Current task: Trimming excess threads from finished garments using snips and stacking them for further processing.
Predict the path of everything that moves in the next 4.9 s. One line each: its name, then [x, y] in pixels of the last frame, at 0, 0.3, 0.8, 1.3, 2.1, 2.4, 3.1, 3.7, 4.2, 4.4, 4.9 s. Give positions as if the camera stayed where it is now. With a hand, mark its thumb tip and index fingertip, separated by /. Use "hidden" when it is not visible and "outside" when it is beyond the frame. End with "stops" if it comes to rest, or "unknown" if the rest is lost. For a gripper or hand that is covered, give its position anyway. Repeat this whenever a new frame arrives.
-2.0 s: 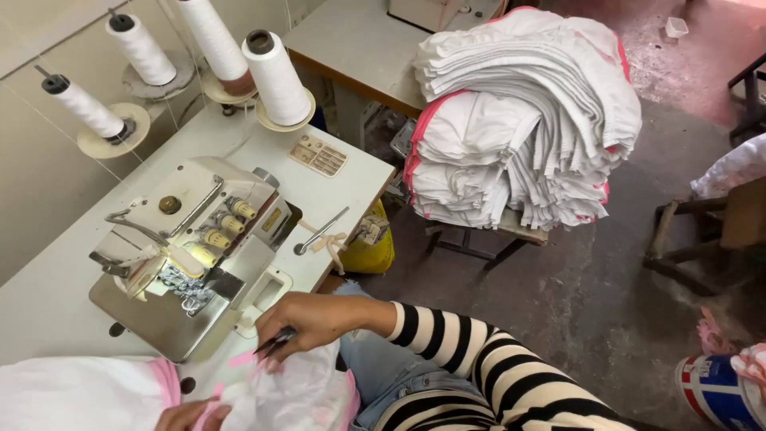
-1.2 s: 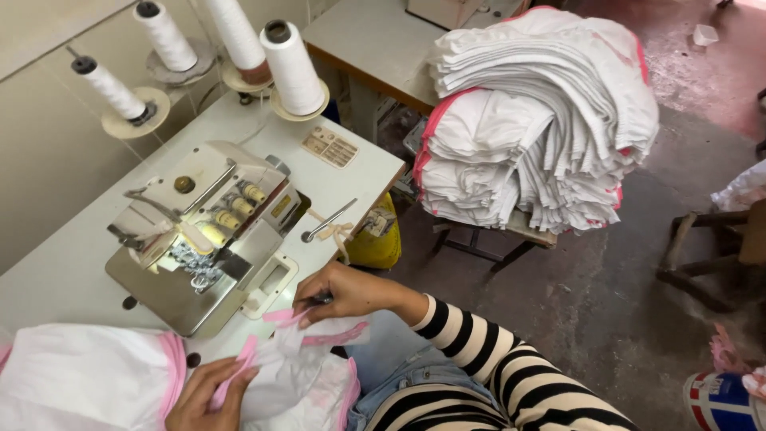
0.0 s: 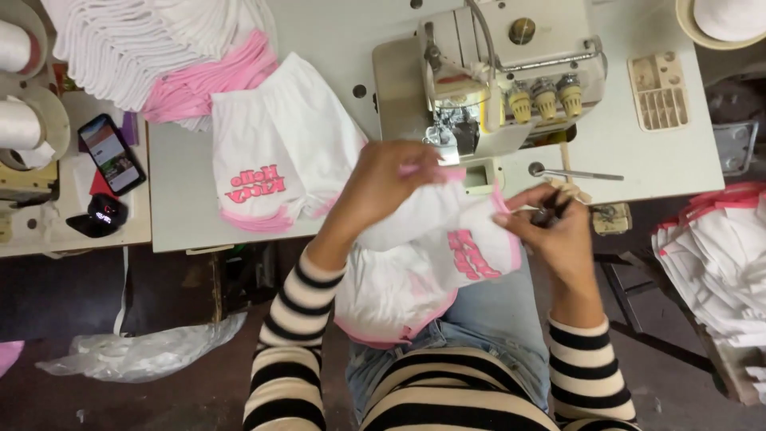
black thread snips: [553, 208] [507, 185] [515, 186] [507, 175] [498, 170] [504, 169] [479, 160] [483, 177] [471, 180] [487, 177] [414, 147]
white shorts with pink trim: [440, 225] [419, 207] [422, 191] [422, 183] [412, 181] [412, 181] [392, 112] [387, 98] [401, 178] [411, 177] [400, 146]
left hand: [446, 175]/[445, 163] [446, 156]/[440, 151] [434, 154]/[434, 128] [422, 110]/[425, 107] [456, 147]/[459, 141] [373, 202]/[356, 176] [386, 171]/[407, 151] [362, 116]/[357, 119] [422, 153]/[429, 127] [434, 148]/[431, 119] [414, 111]/[419, 77]
right hand: [491, 218]/[504, 203] [475, 188]/[479, 181] [481, 177]/[483, 177] [473, 167]/[478, 167] [469, 163]/[464, 165] [474, 162]/[471, 165] [447, 155]/[455, 174] [458, 160]/[461, 186] [439, 175]/[446, 180] [459, 168]/[459, 176] [415, 147]/[408, 145]

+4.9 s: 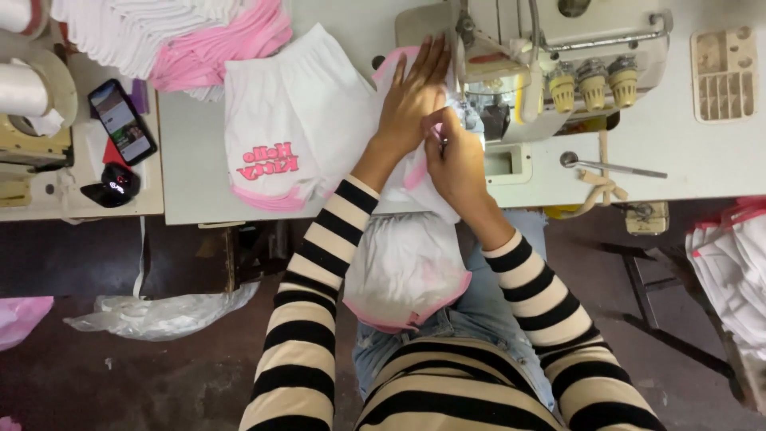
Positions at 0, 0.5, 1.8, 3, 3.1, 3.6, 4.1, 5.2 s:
black thread snips: [439, 134] [483, 183] [368, 186] [436, 239] [433, 238] [415, 242] [400, 252] [539, 185]
white shorts with pink trim: [421, 126] [424, 176] [290, 142] [297, 119] stops
white shorts with pink trim: [405, 271] [405, 271] [405, 271] [402, 270] [401, 269] [400, 272] [399, 272] [435, 196]
left hand: [440, 90]/[448, 52] [422, 144]/[407, 103] [227, 206]/[228, 190] [385, 247]/[380, 241] [383, 247]/[380, 242] [381, 256]/[375, 251] [380, 279]/[374, 276] [471, 135]/[464, 126]
right hand: [440, 134]/[432, 132] [453, 187]/[455, 163] [355, 175]/[338, 170] [422, 251]/[421, 241] [423, 248]/[421, 239] [406, 253]/[403, 243] [405, 257]/[394, 254] [503, 182]/[512, 161]

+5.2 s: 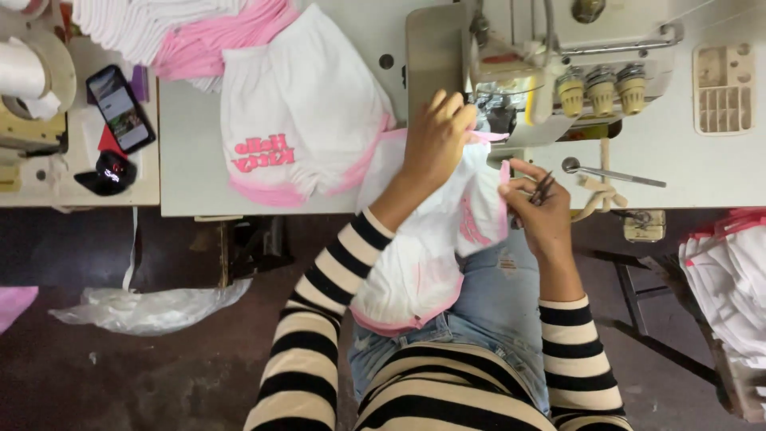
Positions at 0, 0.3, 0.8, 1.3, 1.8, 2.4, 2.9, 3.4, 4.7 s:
black thread snips: [541, 190] [543, 183] [538, 173] [537, 163] [539, 161] [536, 158] [528, 156] [531, 159] [521, 186]
white shorts with pink trim: [437, 198] [442, 172] [443, 165] [441, 170] [436, 168] [448, 168] [441, 164] [441, 174] [413, 87]
left hand: [475, 138]/[468, 129] [492, 158]/[487, 127] [454, 118]/[458, 91] [432, 85]/[446, 79] [455, 90]/[450, 88] [432, 128]/[432, 131] [481, 139]/[484, 139] [394, 199]/[378, 166] [393, 80]/[390, 87]
right hand: [505, 186]/[515, 166] [506, 174]/[510, 171] [503, 163]/[508, 162] [503, 156]/[508, 153] [506, 151]/[503, 153] [506, 147]/[501, 149] [503, 142]/[495, 147] [505, 152]/[503, 155] [507, 160]/[495, 189]

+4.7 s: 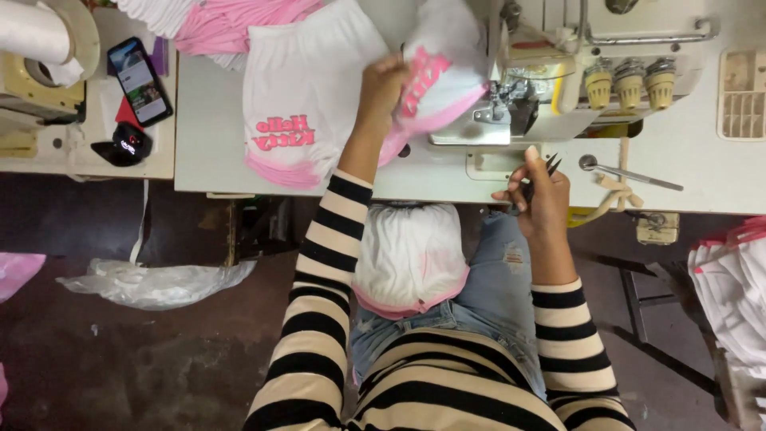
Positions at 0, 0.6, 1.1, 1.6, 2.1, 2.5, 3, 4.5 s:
black thread snips: [541, 177] [510, 169] [531, 182] [483, 176] [504, 191] [521, 205] [409, 155] [458, 230]
white shorts with pink trim: [440, 69] [438, 134] [452, 149] [432, 138] [440, 163] [426, 236] [302, 110] [321, 92]
left hand: [417, 64]/[413, 71] [468, 132]/[482, 104] [486, 128]/[485, 94] [447, 119]/[457, 74] [441, 124]/[431, 111] [411, 229]/[415, 215] [187, 141]/[191, 135] [389, 237]/[387, 236]
right hand: [529, 150]/[514, 179] [481, 159]/[486, 165] [511, 162]/[517, 166] [474, 169]/[476, 168] [480, 128]/[478, 121] [487, 214]/[484, 196] [382, 134]/[365, 131] [445, 234]/[438, 227]

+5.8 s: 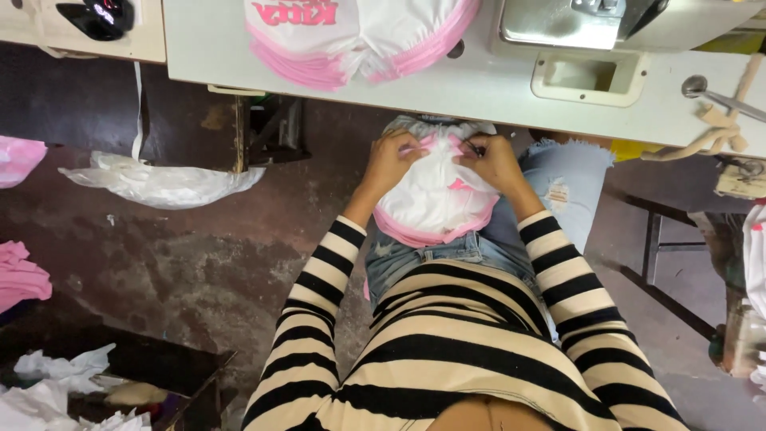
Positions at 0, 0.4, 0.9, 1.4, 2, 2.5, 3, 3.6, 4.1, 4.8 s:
black thread snips: [475, 150] [584, 159] [704, 185] [651, 110] [652, 97] [649, 91] [649, 78] [635, 94] [632, 68] [603, 113]
white shorts with pink trim: [436, 180] [486, 140] [563, 147] [535, 81] [559, 65] [548, 70] [551, 58] outside outside [555, 67]
left hand: [428, 153]/[421, 148] [471, 139]/[468, 138] [564, 82]/[555, 88] [602, 49]/[611, 16] outside outside [596, 40]/[601, 11] [553, 67]/[593, 43] [493, 16]/outside [486, 59]/[488, 57]
right hand: [455, 160]/[461, 153] [537, 154]/[538, 145] [620, 164]/[640, 173] [612, 88]/[614, 90] [623, 69]/[628, 78] [618, 68]/[625, 72] [629, 56]/[617, 61] [599, 75]/[594, 85] [604, 39]/[601, 78] [621, 56]/[576, 73]

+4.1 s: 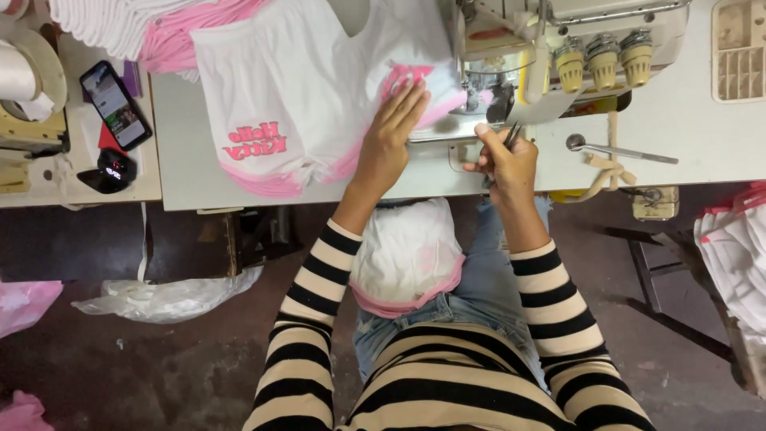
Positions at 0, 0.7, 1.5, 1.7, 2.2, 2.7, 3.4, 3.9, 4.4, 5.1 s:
black thread snips: [509, 141] [495, 178] [510, 172] [447, 137] [472, 174] [492, 161] [370, 171] [449, 258] [446, 270] [445, 277]
white shorts with pink trim: [405, 66] [444, 152] [430, 145] [412, 116] [417, 153] [421, 188] [262, 145] [297, 183] stops
left hand: [397, 125]/[429, 95] [395, 156]/[397, 155] [459, 108]/[458, 76] [444, 73]/[452, 45] [421, 130]/[410, 84] [409, 174]/[409, 164] [153, 178]/[160, 173] [388, 301]/[388, 289] [399, 309]/[398, 305] [398, 305]/[399, 302]
right hand: [480, 126]/[490, 152] [489, 138]/[469, 153] [484, 154]/[493, 155] [439, 129]/[442, 129] [453, 182]/[459, 163] [459, 169]/[459, 148] [347, 153]/[323, 152] [433, 268]/[423, 256] [435, 282]/[428, 279] [436, 294]/[427, 287]

